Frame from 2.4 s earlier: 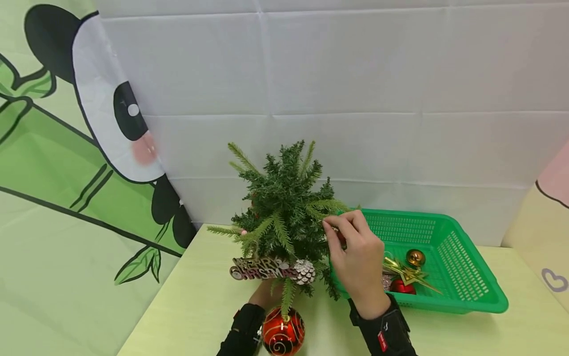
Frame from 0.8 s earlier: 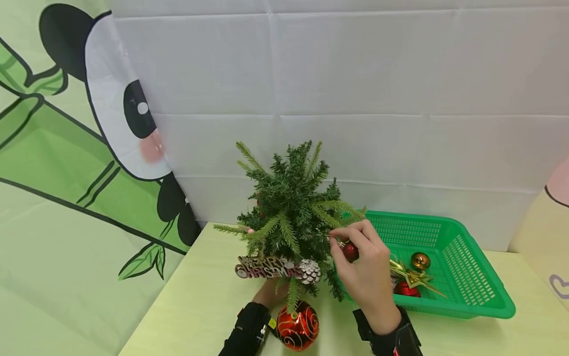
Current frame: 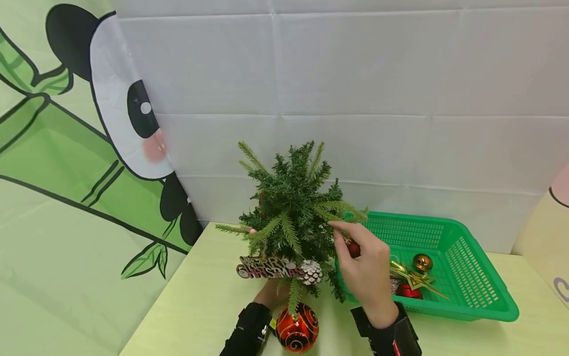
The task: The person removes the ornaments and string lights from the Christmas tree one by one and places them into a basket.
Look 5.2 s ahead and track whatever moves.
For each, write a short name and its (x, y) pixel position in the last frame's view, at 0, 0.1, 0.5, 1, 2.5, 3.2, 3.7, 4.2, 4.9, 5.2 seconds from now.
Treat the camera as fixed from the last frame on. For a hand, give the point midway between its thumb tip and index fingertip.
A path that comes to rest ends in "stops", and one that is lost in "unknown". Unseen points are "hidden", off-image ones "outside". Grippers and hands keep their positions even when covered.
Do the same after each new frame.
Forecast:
small dark red ball ornament: (353, 248) (354, 247) (354, 253) (354, 250) hidden (401, 247) stops
white-tipped pinecone ornament: (311, 272) (311, 272) (311, 272) (311, 272) (311, 272) (311, 272) (311, 272) (446, 337) (409, 323) (409, 287)
right hand: (324, 228) (324, 228) (320, 243) (324, 240) (392, 273) (419, 269) (441, 324) (431, 341) (391, 322) (395, 284)

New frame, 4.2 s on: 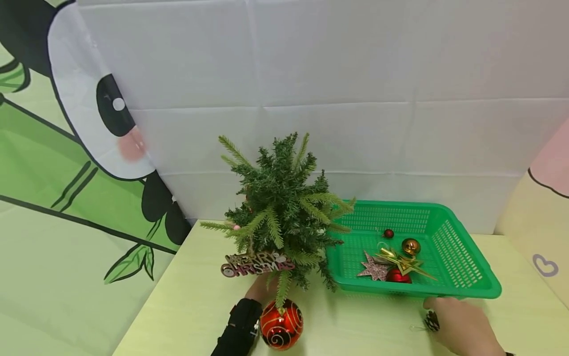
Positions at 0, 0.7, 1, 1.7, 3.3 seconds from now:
white-tipped pinecone ornament: (432, 320) (396, 311) (396, 276) (404, 249) hidden
right hand: (419, 322) (380, 308) (383, 272) (391, 241) (397, 252)

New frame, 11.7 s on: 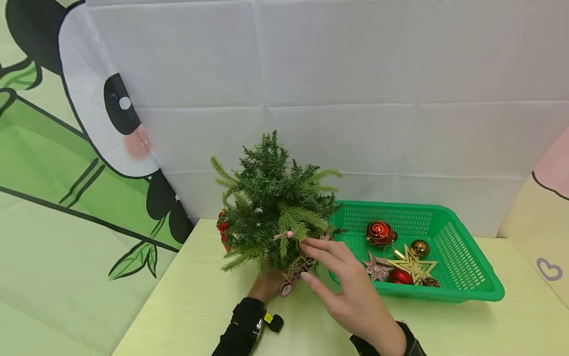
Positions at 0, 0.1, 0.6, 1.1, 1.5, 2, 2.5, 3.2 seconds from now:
Merry Christmas sign ornament: (302, 266) (302, 265) (285, 271) (290, 297) (350, 270) (414, 245) (411, 252) (397, 262)
right hand: (293, 261) (295, 257) (283, 259) (288, 266) (353, 237) (410, 222) (407, 230) (390, 241)

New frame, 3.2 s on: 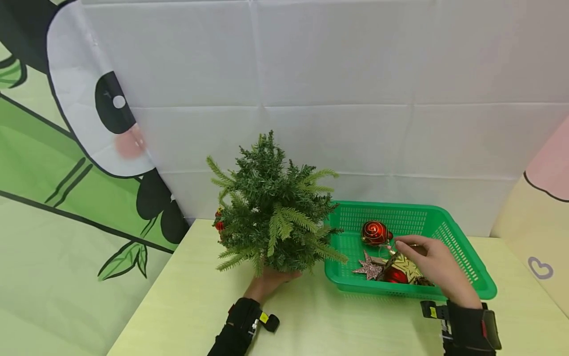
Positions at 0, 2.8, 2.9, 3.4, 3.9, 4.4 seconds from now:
red finial ornament: (220, 225) (220, 225) (220, 225) (220, 225) (220, 225) (300, 273)
right hand: (385, 241) (347, 244) (344, 246) (311, 269) (290, 274) (289, 267)

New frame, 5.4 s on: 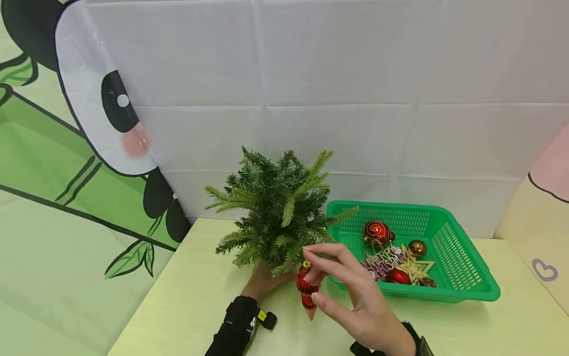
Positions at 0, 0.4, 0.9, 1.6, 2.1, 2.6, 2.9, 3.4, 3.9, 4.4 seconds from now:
red finial ornament: (308, 290) (324, 270) (344, 253) (382, 239) (360, 241) (350, 248) (352, 246) (362, 254) (366, 264) (372, 271)
right hand: (301, 273) (323, 258) (349, 241) (381, 226) (352, 233) (338, 237) (343, 234) (369, 229) (369, 234) (365, 236)

